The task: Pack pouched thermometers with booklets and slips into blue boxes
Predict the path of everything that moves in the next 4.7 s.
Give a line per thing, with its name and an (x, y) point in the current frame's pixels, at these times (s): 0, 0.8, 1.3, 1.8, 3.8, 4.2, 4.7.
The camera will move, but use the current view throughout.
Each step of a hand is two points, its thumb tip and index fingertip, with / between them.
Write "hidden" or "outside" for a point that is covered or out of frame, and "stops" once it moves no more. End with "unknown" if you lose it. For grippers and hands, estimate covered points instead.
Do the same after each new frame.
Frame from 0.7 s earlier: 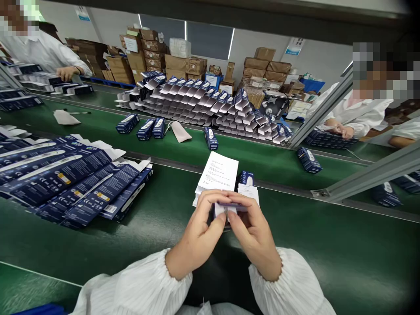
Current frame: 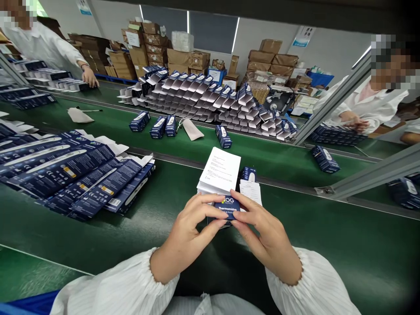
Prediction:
blue thermometer box: (226, 210) (295, 164) (353, 156) stops
grey drawstring pouch: (192, 129) (192, 129) (192, 129) (192, 129) (247, 145) (302, 197) (313, 199)
white instruction booklet: (220, 170) (220, 170) (229, 168) (235, 157) hidden (250, 238) (262, 254)
white slip with red stamp: (251, 192) (251, 192) (251, 192) (254, 196) hidden (265, 242) (285, 263)
left hand: (221, 221)/(227, 218) (221, 184)/(229, 170) (228, 187)/(242, 180) (241, 161)/(238, 166) unknown
right hand: (237, 223)/(232, 218) (320, 168)/(314, 175) (282, 174)/(281, 173) (253, 215)/(253, 212) (254, 151)/(256, 150) (319, 226)/(309, 207) (306, 210)/(306, 199)

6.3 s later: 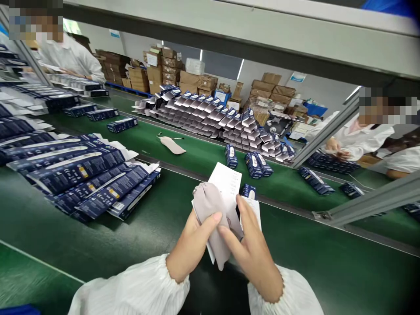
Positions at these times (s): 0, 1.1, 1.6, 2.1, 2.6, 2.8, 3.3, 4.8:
blue thermometer box: (136, 192) (136, 192) (143, 196) (167, 202) (218, 229) (229, 235) (223, 246) (232, 221)
grey drawstring pouch: (213, 217) (208, 211) (211, 215) (231, 206) (255, 204) (271, 194) (264, 208) (237, 214)
white instruction booklet: (209, 245) (195, 233) (198, 238) (214, 224) (241, 221) (253, 207) (247, 234) hidden
right hand: (219, 231)/(231, 198) (198, 233)/(199, 215) (201, 239)/(202, 222) (216, 223)/(217, 207) (245, 217)/(243, 201) (258, 205)/(253, 191) (249, 229)/(242, 220) (240, 213)/(236, 214)

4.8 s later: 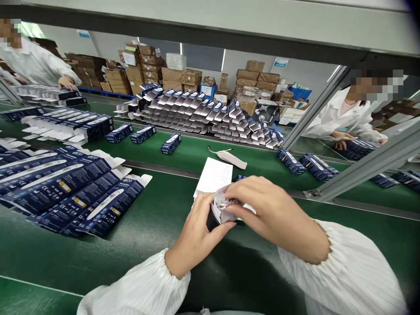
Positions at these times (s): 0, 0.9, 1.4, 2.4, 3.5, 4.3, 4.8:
blue thermometer box: (220, 214) (223, 213) (225, 214) (253, 166) (257, 151) stops
white instruction booklet: hidden hidden hidden hidden hidden (188, 201) (218, 191)
stack of white booklets: (214, 178) (214, 178) (214, 178) (214, 178) (214, 184) (189, 205) (216, 195)
left hand: (231, 221)/(226, 195) (221, 217)/(223, 199) (218, 225)/(223, 214) (184, 183)/(181, 178) (206, 159)/(213, 166) (167, 207)/(173, 199) (212, 218)/(218, 223)
right hand: (228, 205)/(225, 207) (230, 214)/(227, 201) (231, 226)/(229, 212) (266, 163)/(265, 166) (283, 208)/(284, 197) (211, 202)/(210, 199) (220, 173)/(218, 173)

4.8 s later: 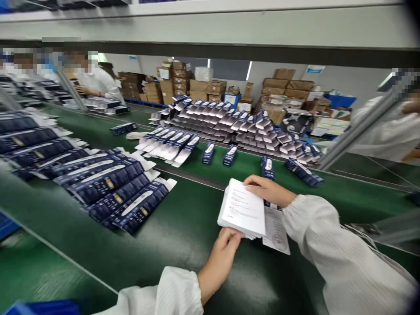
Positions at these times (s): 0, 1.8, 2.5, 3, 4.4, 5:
blue thermometer box: hidden hidden hidden (220, 151) (250, 147) (160, 175)
stack of open blue boxes: (115, 188) (110, 193) (73, 177) (78, 174) stops
row of open blue boxes: (168, 144) (168, 144) (168, 144) (168, 144) (222, 144) (126, 222)
left hand: (236, 235)/(242, 242) (47, 169)/(73, 170) unknown
right hand: (246, 186)/(244, 186) (115, 226)/(120, 202) (92, 223)/(101, 197) (234, 162)/(231, 161) (243, 144)/(241, 145) (150, 172)/(157, 180)

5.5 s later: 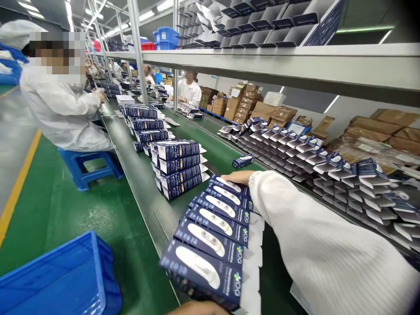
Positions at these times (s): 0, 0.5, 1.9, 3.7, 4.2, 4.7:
blue thermometer box: (230, 187) (188, 181) (253, 240) stops
grey drawstring pouch: (235, 154) (235, 154) (235, 154) (235, 154) (345, 231) outside
white instruction booklet: hidden hidden (346, 280) outside outside outside
row of open blue boxes: (213, 236) (217, 221) (241, 226) stops
right hand: (218, 178)/(225, 188) (192, 177)/(192, 174) outside outside (362, 237)/(363, 231) unknown

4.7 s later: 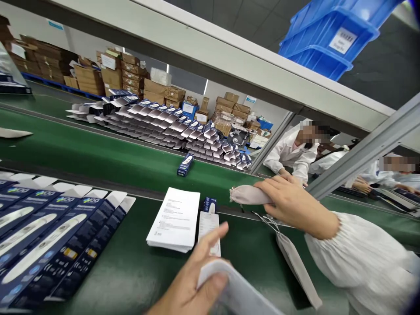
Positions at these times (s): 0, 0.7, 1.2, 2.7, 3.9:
blue thermometer box: (95, 245) (95, 245) (95, 245) (150, 312) (188, 282)
grey drawstring pouch: (251, 194) (214, 256) (124, 289) (164, 274) outside
white instruction booklet: (233, 290) (171, 305) (128, 269) (172, 269) hidden
white slip with red stamp: (243, 290) (195, 289) hidden hidden hidden
left hand: (225, 272)/(236, 268) (189, 252)/(197, 240) (159, 267)/(161, 232) outside outside/(196, 267)
right hand: (268, 200)/(253, 191) (213, 250)/(209, 226) (156, 289)/(163, 244) (162, 291)/(176, 258) (200, 297)/(195, 294)

